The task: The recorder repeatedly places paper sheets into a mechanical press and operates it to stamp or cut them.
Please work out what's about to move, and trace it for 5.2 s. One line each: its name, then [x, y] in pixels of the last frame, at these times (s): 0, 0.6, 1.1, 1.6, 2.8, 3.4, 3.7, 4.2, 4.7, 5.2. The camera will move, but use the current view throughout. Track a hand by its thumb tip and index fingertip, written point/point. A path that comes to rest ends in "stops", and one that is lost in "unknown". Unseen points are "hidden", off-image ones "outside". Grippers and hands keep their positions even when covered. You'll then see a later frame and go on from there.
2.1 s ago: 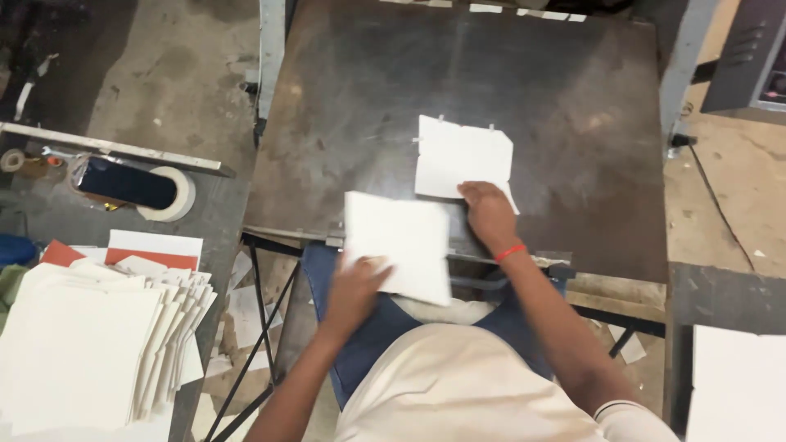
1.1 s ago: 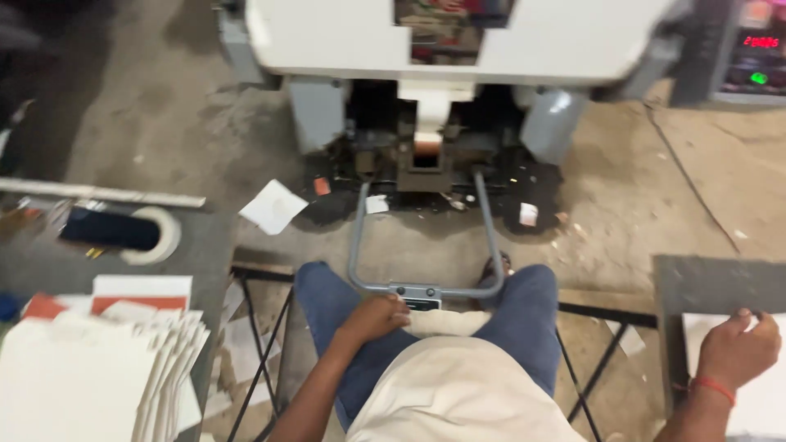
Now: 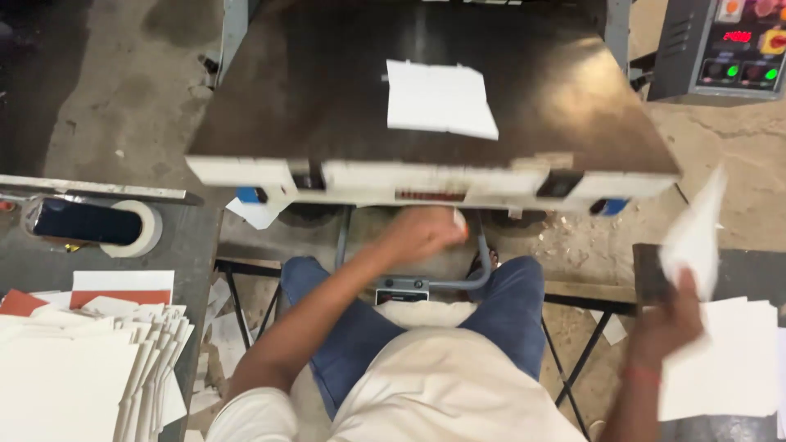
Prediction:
white paper sheet: [440, 99] [212, 285] [33, 385] [56, 382] [56, 382] [56, 382] [56, 382] [56, 382] hidden hidden
white paper sheet: [694, 236] [420, 150] hidden hidden [435, 154] [435, 154] [435, 138] [138, 249] [22, 374] [22, 374]
white paper sheet: [725, 359] [725, 359] [725, 359] [705, 355] [745, 342] [721, 363] [731, 359] [528, 164] [424, 133] [425, 143]
left hand: [455, 234]/[457, 230] [206, 334]/[214, 309] [173, 364]/[147, 370] [399, 303]/[398, 291] [397, 279]/[388, 270] [423, 301]/[426, 285] [461, 204]/[462, 187] [159, 309]/[163, 291] [314, 309]/[297, 288] [403, 307]/[406, 284]
right hand: [671, 294]/[671, 275] [429, 179]/[413, 169] [482, 146]/[480, 135] [650, 362]/[677, 364] [720, 367]/[715, 370] [669, 363]/[694, 376] [702, 386]/[711, 392] [545, 225]/[533, 203] [430, 163]/[420, 159] [414, 187]/[416, 169]

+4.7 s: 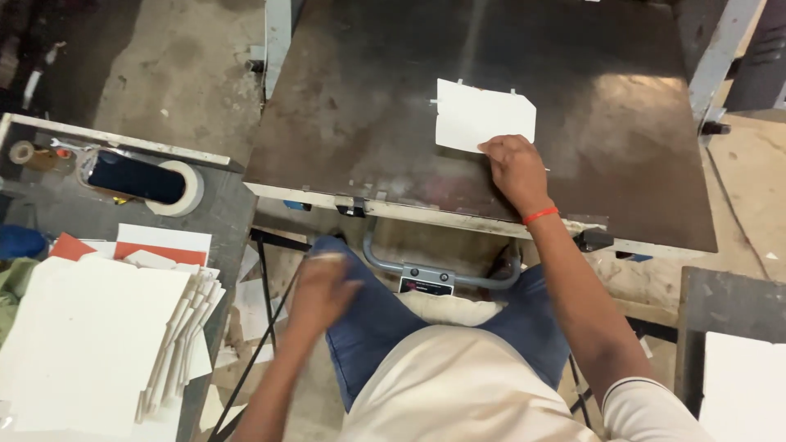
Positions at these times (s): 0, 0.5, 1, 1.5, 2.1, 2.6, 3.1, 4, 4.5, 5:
white paper sheet: [486, 122] [484, 132] [484, 111] hidden hidden hidden [472, 166] [467, 212] [94, 334] [125, 313]
white paper sheet: [747, 390] [747, 390] [747, 390] [747, 390] [747, 390] [747, 390] outside [680, 194] [481, 135] [487, 133]
grey U-shaped press lever: [429, 275] [433, 277] [436, 287] [434, 263] [434, 263] [440, 262] [435, 271] [433, 267] [432, 264] [443, 265]
left hand: [353, 290]/[339, 267] [435, 296]/[439, 273] [453, 297]/[448, 300] [650, 428]/outside [443, 223]/[440, 218] [406, 268]/[391, 262] [418, 255]/[406, 251] [425, 242]/[448, 227] [194, 346]/[158, 339] [447, 275]/[447, 264]
right hand: [491, 154]/[480, 149] [471, 178]/[474, 159] [458, 116]/[465, 108] [472, 253]/[471, 247] [713, 340]/[742, 359] [727, 337]/[746, 339] [726, 353]/[740, 338] [654, 254]/[647, 235] [476, 172]/[468, 166] [468, 182]/[471, 159]

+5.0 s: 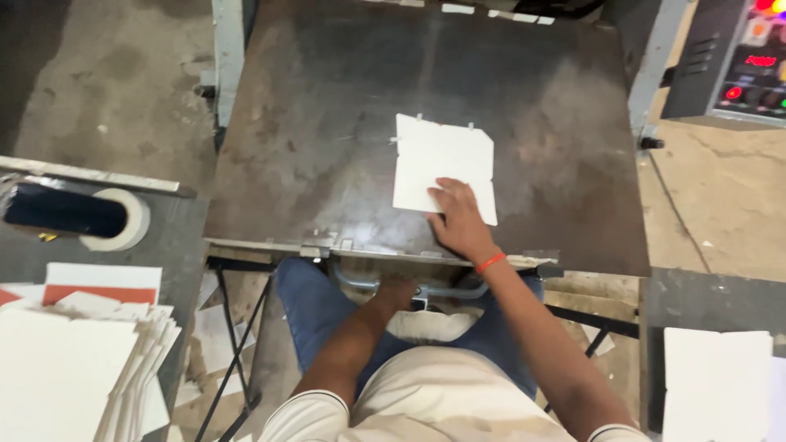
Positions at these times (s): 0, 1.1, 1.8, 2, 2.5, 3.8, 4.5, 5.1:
white paper sheet: [445, 168] hidden hidden hidden [463, 76] stops
white paper sheet: [718, 383] [718, 383] [737, 390] [743, 375] [784, 324] hidden hidden [465, 75]
stained white paper sheet: hidden hidden hidden hidden [698, 378] [698, 378] outside outside
white paper sheet: hidden hidden hidden hidden hidden hidden [704, 390] [716, 369]
grey U-shaped press lever: [409, 291] [393, 292] [413, 305] [411, 302] [403, 295] [403, 295] [412, 302] [447, 304]
left hand: [414, 301]/[413, 288] [357, 291]/[349, 285] [389, 318]/[377, 319] [376, 289]/[372, 292] [438, 301]/[430, 299] [231, 305]/[227, 295] [362, 277]/[360, 272] [443, 323]/[447, 313]
right hand: [429, 216]/[431, 192] [449, 268]/[447, 259] [677, 382]/[699, 388] [699, 386]/[706, 390] [748, 372]/[747, 358] [632, 289]/[649, 281] outside [695, 375]/[701, 370]

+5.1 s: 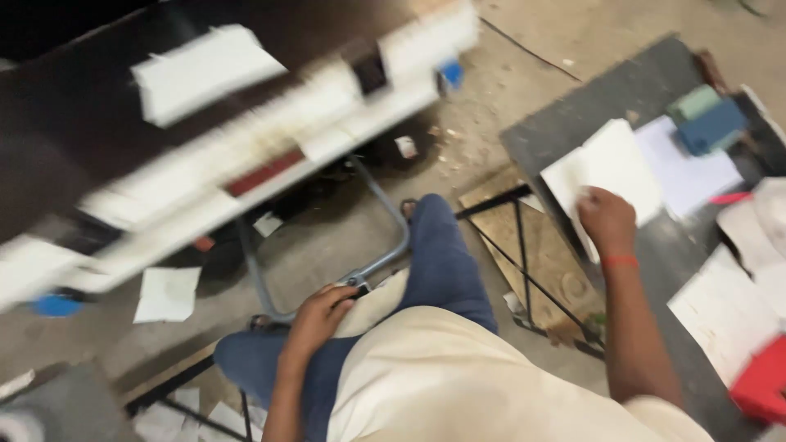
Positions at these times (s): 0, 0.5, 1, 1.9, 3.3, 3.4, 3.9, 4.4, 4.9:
white paper sheet: [204, 74] [269, 271] outside outside outside hidden hidden hidden hidden
white paper sheet: [602, 182] [285, 204] [192, 64] hidden outside outside outside stops
white paper sheet: hidden [568, 214] [568, 214] [604, 203] [235, 156] [200, 122] hidden hidden hidden
white paper sheet: hidden hidden hidden hidden [565, 224] [565, 224] [565, 224] [605, 209] [584, 202]
grey U-shaped press lever: [348, 281] [332, 298] [317, 314] [341, 300] [310, 312] [310, 312] [310, 312] [352, 303] [335, 301]
left hand: [352, 300]/[354, 288] [318, 295]/[308, 260] outside [334, 315]/[331, 311] outside outside [179, 424]/[171, 417] [341, 311]/[338, 308] [320, 299]/[323, 292]
right hand: [584, 199]/[587, 192] [315, 230]/[291, 223] [210, 73]/[203, 60] [576, 207]/[587, 205] [278, 182]/[277, 170] [241, 142]/[241, 129] [528, 169]/[559, 161] [586, 208]/[597, 205] [595, 211]/[595, 198]

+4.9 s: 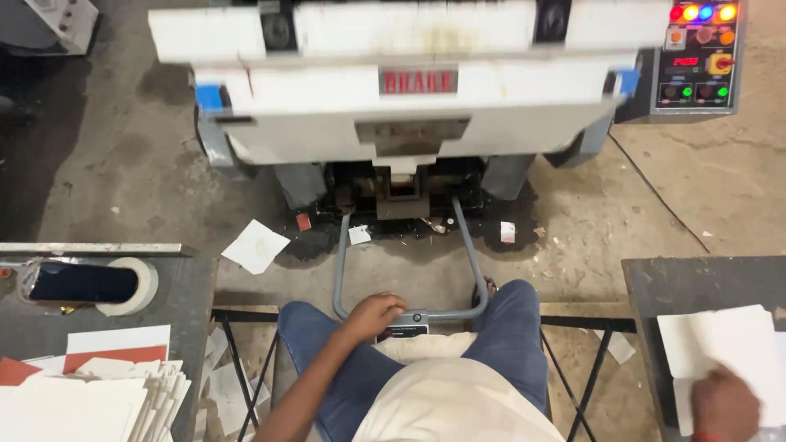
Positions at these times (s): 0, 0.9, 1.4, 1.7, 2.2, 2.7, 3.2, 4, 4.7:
white paper sheet: hidden [120, 340] [43, 399] stops
white paper sheet: [725, 362] [404, 157] [677, 114] [724, 303] [704, 302] [698, 175] [387, 180] hidden hidden
white paper sheet: hidden hidden hidden hidden hidden [676, 315] [676, 315] [676, 315] [700, 322]
grey U-shaped press lever: [407, 317] [400, 302] [400, 302] [400, 302] [400, 302] [405, 298] [383, 294] [407, 304] [404, 311]
left hand: [399, 307]/[403, 303] [153, 385]/[141, 367] [224, 348]/[218, 340] [379, 283]/[381, 274] [368, 281]/[367, 278] [373, 294]/[371, 287] [321, 323]/[320, 317] [392, 303]/[392, 300] [390, 301]/[384, 304]
right hand: [709, 377]/[713, 364] [437, 188]/[426, 184] [699, 182]/[685, 182] [656, 352]/[672, 339] [675, 339]/[686, 332] [673, 259]/[671, 229] [423, 212]/[407, 205] [573, 266]/[615, 247] [671, 364]/[672, 360]

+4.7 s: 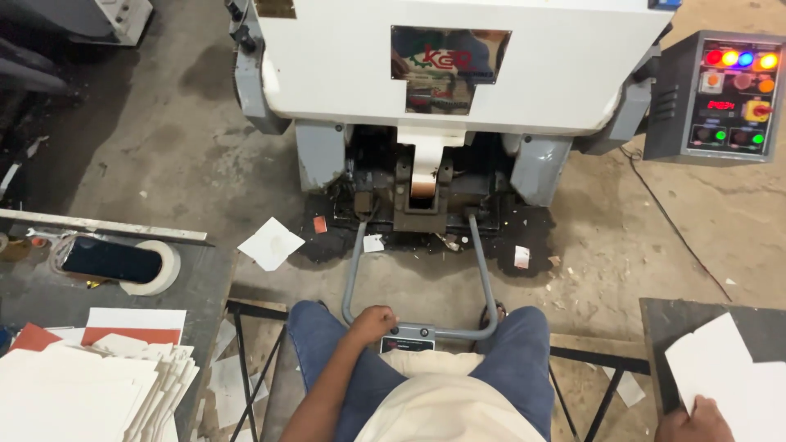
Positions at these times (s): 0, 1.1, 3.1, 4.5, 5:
white paper sheet: hidden [340, 278] [75, 391] hidden hidden
white paper sheet: [718, 368] [427, 202] [15, 416] stops
white paper sheet: hidden [707, 390] [782, 292] hidden hidden
grey U-shaped press lever: [411, 331] [402, 317] [402, 317] [402, 317] [394, 313]
left hand: [398, 320]/[392, 322] [323, 313]/[337, 303] [442, 310]/[432, 310] [296, 317]/[292, 314] [390, 313]/[381, 316]
right hand: [686, 410]/[686, 405] [450, 238]/[435, 230] [773, 358]/[771, 342] unknown

